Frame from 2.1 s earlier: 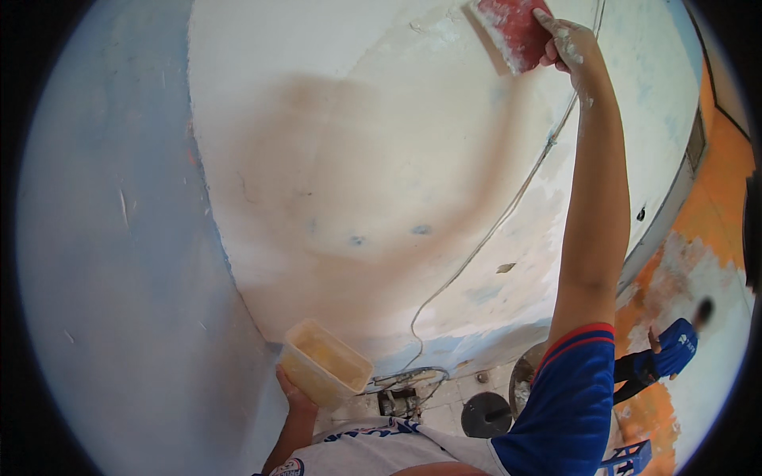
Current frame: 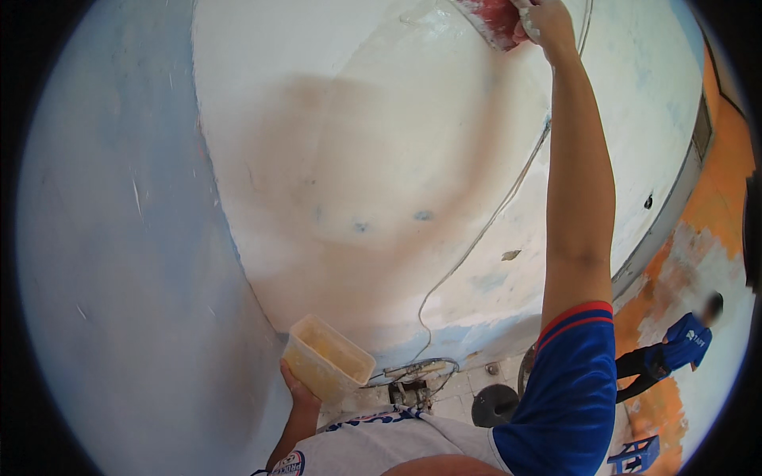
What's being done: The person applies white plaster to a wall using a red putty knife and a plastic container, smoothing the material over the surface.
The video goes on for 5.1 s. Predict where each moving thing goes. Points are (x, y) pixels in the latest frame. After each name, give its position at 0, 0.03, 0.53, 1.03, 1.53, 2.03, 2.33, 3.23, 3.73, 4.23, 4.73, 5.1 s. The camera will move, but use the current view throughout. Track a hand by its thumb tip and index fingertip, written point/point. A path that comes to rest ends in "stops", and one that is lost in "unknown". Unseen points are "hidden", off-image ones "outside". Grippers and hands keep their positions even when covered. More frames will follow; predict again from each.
red putty knife: (493, 18) (502, 16) (484, 16) (499, 7) (447, 23) (470, 18) (462, 18) (452, 24) (461, 23) (457, 19) (470, 29) (459, 21)
translucent plastic container: (327, 359) (329, 358) (326, 361) (327, 358) (325, 356) (326, 354) (325, 359) (309, 363) (305, 360) stops
left hand: (280, 361)/(303, 346) (281, 361)/(303, 345) (282, 363)/(304, 346) (283, 362)/(305, 344) (280, 361)/(302, 341) (280, 359)/(303, 340) (278, 362)/(301, 344) (264, 366)/(286, 348) unknown
right hand: outside/(522, 10) outside/(528, 10) outside/(515, 12) outside/(518, 11) outside/(484, 10) outside/(496, 9) outside/(500, 9) (469, 2)/(484, 17) (475, 2)/(490, 13) outside/(486, 12) (486, 8)/(500, 23) outside/(495, 12)

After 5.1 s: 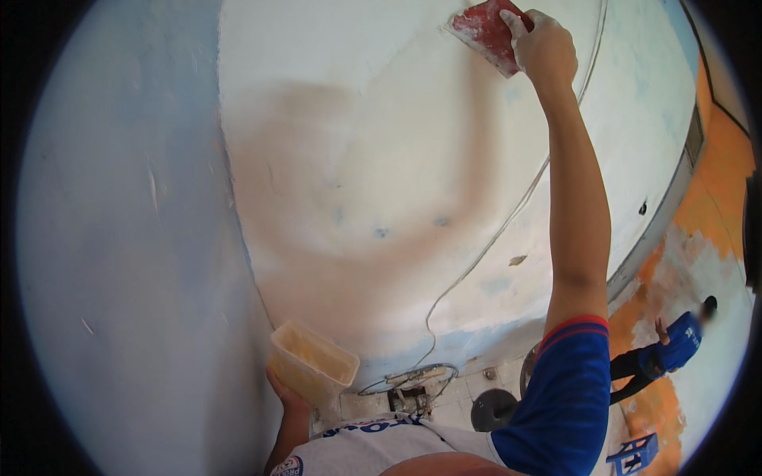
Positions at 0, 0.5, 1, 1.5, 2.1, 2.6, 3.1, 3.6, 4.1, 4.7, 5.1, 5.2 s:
red putty knife: (488, 33) (487, 33) (503, 25) (500, 32) (501, 23) (510, 28) (484, 38) (421, 70) (426, 51) (514, 24) (499, 34) (536, 36)
translucent plastic container: (312, 364) (328, 346) (334, 344) (335, 358) (332, 365) (322, 373) (318, 375) (309, 376) (303, 373) (312, 375) stops
left hand: (266, 366)/(286, 346) (280, 351)/(302, 331) (286, 347)/(309, 329) (287, 361)/(310, 342) (282, 372)/(304, 353) (274, 379)/(296, 359) (270, 381)/(294, 359) (266, 380)/(288, 359) (259, 377)/(279, 354) (263, 379)/(288, 357) (266, 379)/(293, 356) (267, 382)/(289, 360)
right hand: (507, 12)/(521, 28) (508, 15)/(514, 30) (522, 13)/(530, 30) (513, 15)/(519, 30) (514, 11)/(526, 28) (519, 16)/(529, 37) (500, 21)/(508, 36) (456, 44)/(476, 55) (458, 35)/(478, 46) (530, 24)/(534, 38) (523, 34)/(528, 47) (540, 34)/(540, 48)

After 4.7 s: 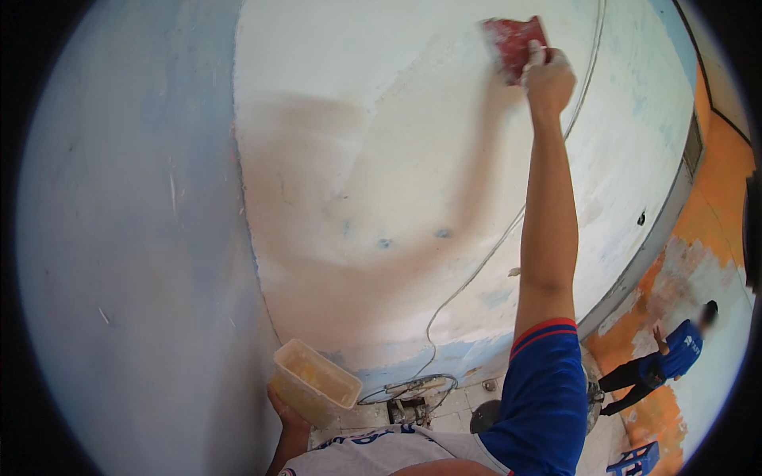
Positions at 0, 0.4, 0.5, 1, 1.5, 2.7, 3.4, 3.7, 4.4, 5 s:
red putty knife: (513, 44) (498, 54) (533, 56) (506, 57) (446, 84) (440, 66) (510, 47) (355, 203) (361, 169) (356, 176)
translucent plastic container: (314, 382) (315, 384) (316, 386) (315, 381) (318, 374) (336, 374) (323, 407) (320, 409) (318, 409) (308, 423)
left hand: (266, 384)/(291, 364) (269, 384)/(297, 362) (270, 387)/(292, 367) (269, 384)/(292, 366) (271, 376)/(296, 359) (290, 379)/(312, 359) (273, 412)/(294, 392) (270, 421)/(291, 399) (268, 421)/(288, 398) (260, 432)/(279, 408)
right hand: (528, 44)/(532, 57) (521, 54)/(526, 66) (537, 54)/(537, 67) (516, 54)/(518, 69) (474, 73)/(482, 82) (465, 65)/(473, 77) (519, 50)/(523, 62) (373, 187)/(382, 177) (373, 165)/(386, 157) (373, 162)/(387, 157)

